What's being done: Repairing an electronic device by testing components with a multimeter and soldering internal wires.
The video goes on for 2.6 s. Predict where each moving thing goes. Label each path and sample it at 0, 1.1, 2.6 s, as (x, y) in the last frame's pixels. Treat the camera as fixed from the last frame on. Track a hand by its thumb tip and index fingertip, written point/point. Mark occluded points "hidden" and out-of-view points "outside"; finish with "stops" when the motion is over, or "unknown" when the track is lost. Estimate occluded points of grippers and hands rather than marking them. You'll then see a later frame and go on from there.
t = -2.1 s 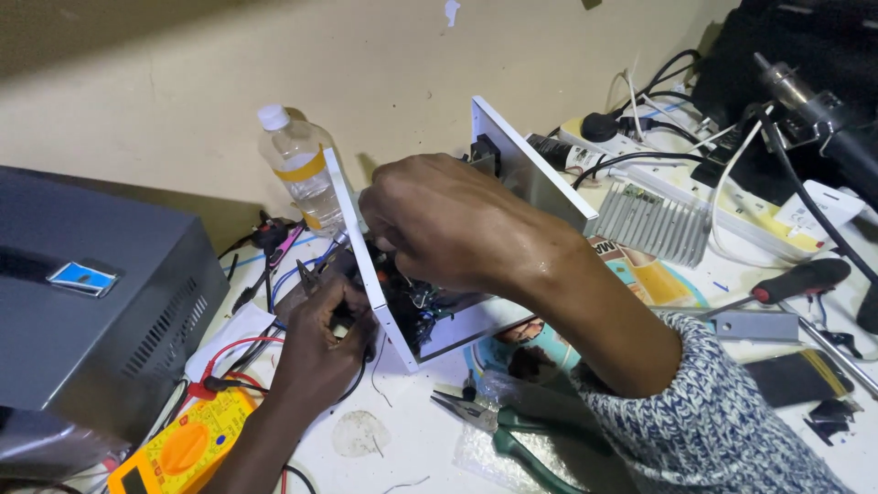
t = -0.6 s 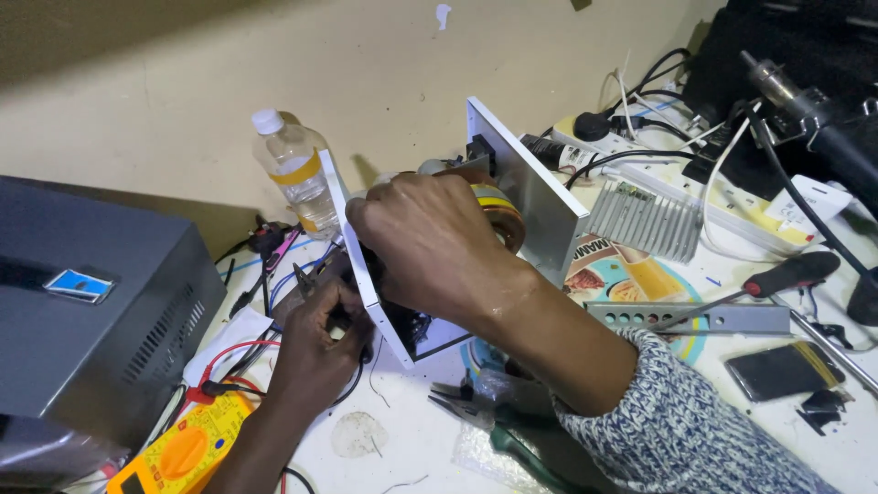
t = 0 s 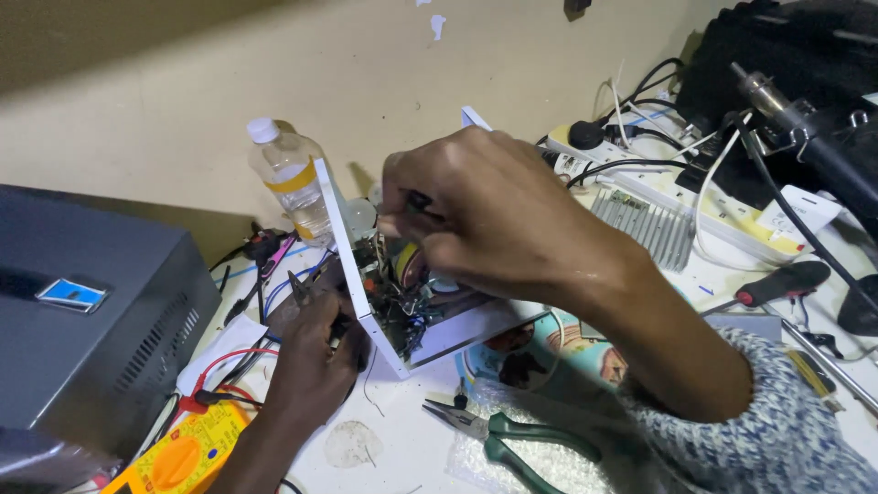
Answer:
green precision screwdriver: (420, 203) (495, 392) (474, 384)
open white device chassis with toroidal coil: (446, 261) (430, 260) (423, 252)
left hand: (354, 332)/(359, 326) (376, 360)/(374, 323) (327, 257)/(317, 256)
right hand: (405, 226)/(402, 233) (540, 392)/(543, 380) (503, 424)/(504, 409)

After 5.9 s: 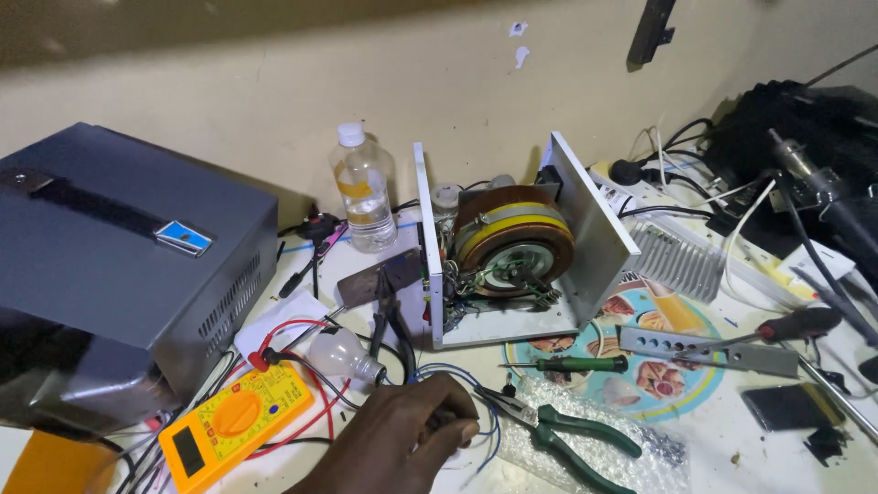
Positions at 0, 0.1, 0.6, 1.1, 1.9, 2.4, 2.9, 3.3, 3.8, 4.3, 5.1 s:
soldering iron with glowing red handle: hidden hidden (543, 361) (637, 337) (567, 379) (472, 447) (560, 358) (599, 321) (582, 335) (614, 369) (605, 387)
light bulb with blue test wires: (343, 355) (346, 355) (342, 358) (394, 378) (349, 361) (353, 391) (355, 383) (340, 357) (343, 348) stops
left hand: (476, 424)/(469, 431) (485, 410)/(487, 407) (476, 400)/(472, 399) (395, 373)/(384, 361) (458, 383)/(461, 382) (332, 316)/(338, 300) (365, 314)/(369, 314) (488, 364)/(489, 371) (474, 355)/(478, 354) (468, 366)/(472, 359) (468, 368)/(473, 362)

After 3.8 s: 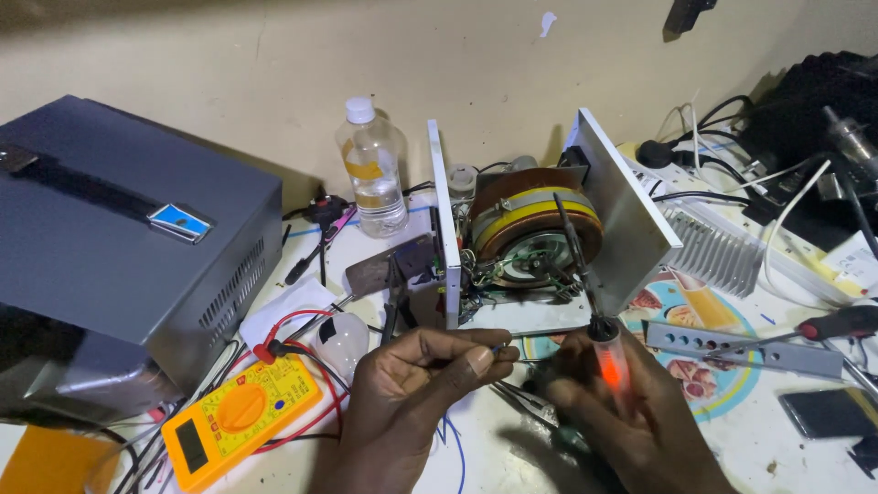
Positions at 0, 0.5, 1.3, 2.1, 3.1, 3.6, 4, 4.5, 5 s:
soldering iron with glowing red handle: (604, 331) (637, 367) (628, 388) stops
right hand: (564, 378)/(554, 352) (659, 391)/(650, 361) (650, 413)/(650, 377) (639, 407)/(648, 372) (639, 407)/(648, 377) (641, 405)/(653, 377) stops

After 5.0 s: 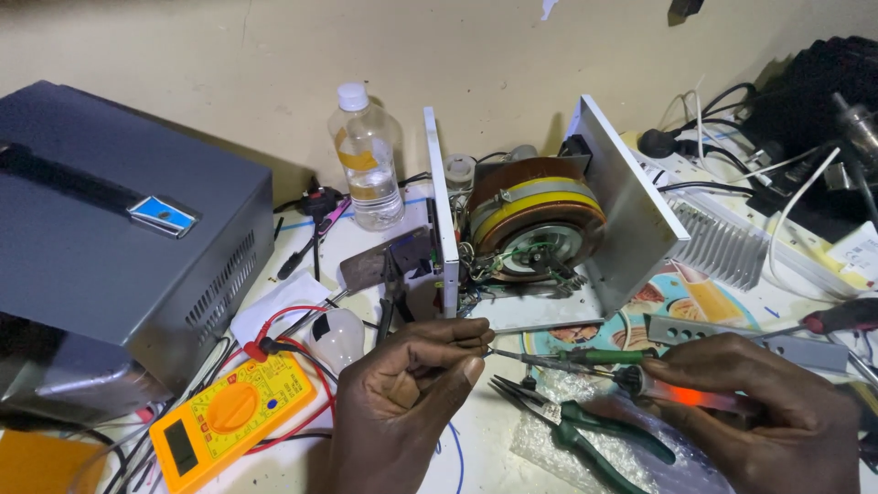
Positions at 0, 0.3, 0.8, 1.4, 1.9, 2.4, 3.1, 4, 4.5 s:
soldering iron with glowing red handle: (630, 379) (630, 378) (630, 378) (675, 304) (632, 332) (633, 350) (639, 349) (621, 354) (624, 355)
left hand: (475, 363)/(479, 358) (475, 364)/(478, 356) (475, 363)/(480, 358) (450, 350)/(461, 348) (512, 385)/(515, 393) (531, 389)/(529, 396) (493, 317)/(504, 311) (508, 323)/(514, 309) (502, 317)/(503, 321)
right hand: (647, 396)/(654, 366) (645, 396)/(653, 366) (654, 398)/(656, 363) (611, 357)/(641, 378) (555, 418)/(562, 366) (560, 386)/(577, 360) (652, 354)/(632, 365) (625, 366)/(626, 386) (638, 369)/(635, 376)

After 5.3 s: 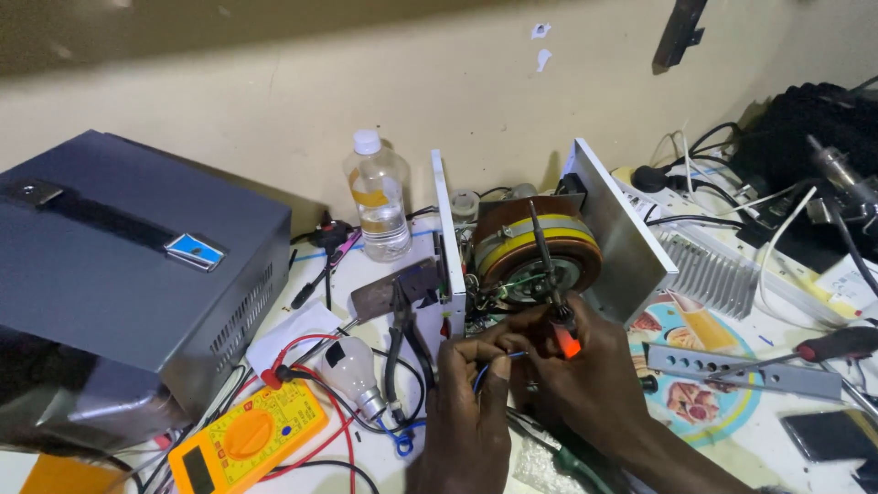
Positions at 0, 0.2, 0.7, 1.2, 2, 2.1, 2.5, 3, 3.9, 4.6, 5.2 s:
soldering iron with glowing red handle: (560, 313) (563, 312) (580, 307) (650, 368) (610, 401) (611, 401) (610, 400) (604, 402) stops
left hand: (498, 361)/(494, 362) (496, 358)/(494, 355) (503, 354)/(502, 351) (508, 351)/(504, 345) (506, 350)/(506, 348) (506, 350)/(505, 348) (507, 352)/(507, 348) (505, 350)/(505, 352) stops
right hand: (514, 341)/(520, 318) (528, 348)/(522, 324) (517, 337)/(532, 317) (653, 380)/(627, 384) (620, 418)/(614, 409) (619, 418)/(615, 408) (617, 421)/(615, 410) (616, 423)/(618, 408) (611, 430)/(617, 409) stops

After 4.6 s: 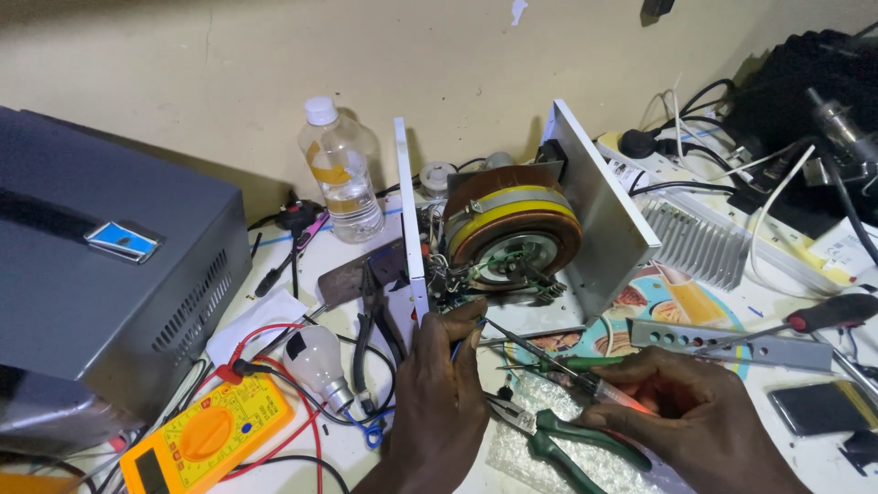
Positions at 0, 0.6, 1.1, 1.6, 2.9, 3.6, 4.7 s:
soldering iron with glowing red handle: (584, 384) (584, 385) (604, 377) (617, 375) (619, 370) (621, 371) (495, 294)
light bulb with blue test wires: (317, 364) (317, 363) (318, 364) (315, 362) (341, 395) (315, 362) (311, 362)
left hand: (469, 339)/(475, 338) (470, 344)/(474, 338) (472, 340)/(475, 338) (470, 328)/(473, 339) (424, 359)/(437, 353) outside/(458, 488) (447, 342)/(455, 350)
right hand: (590, 412)/(595, 381) (591, 413)/(597, 384) (604, 404)/(615, 376) (652, 416)/(635, 363) (615, 399)/(620, 361) (599, 408)/(622, 390) (464, 332)/(492, 312)

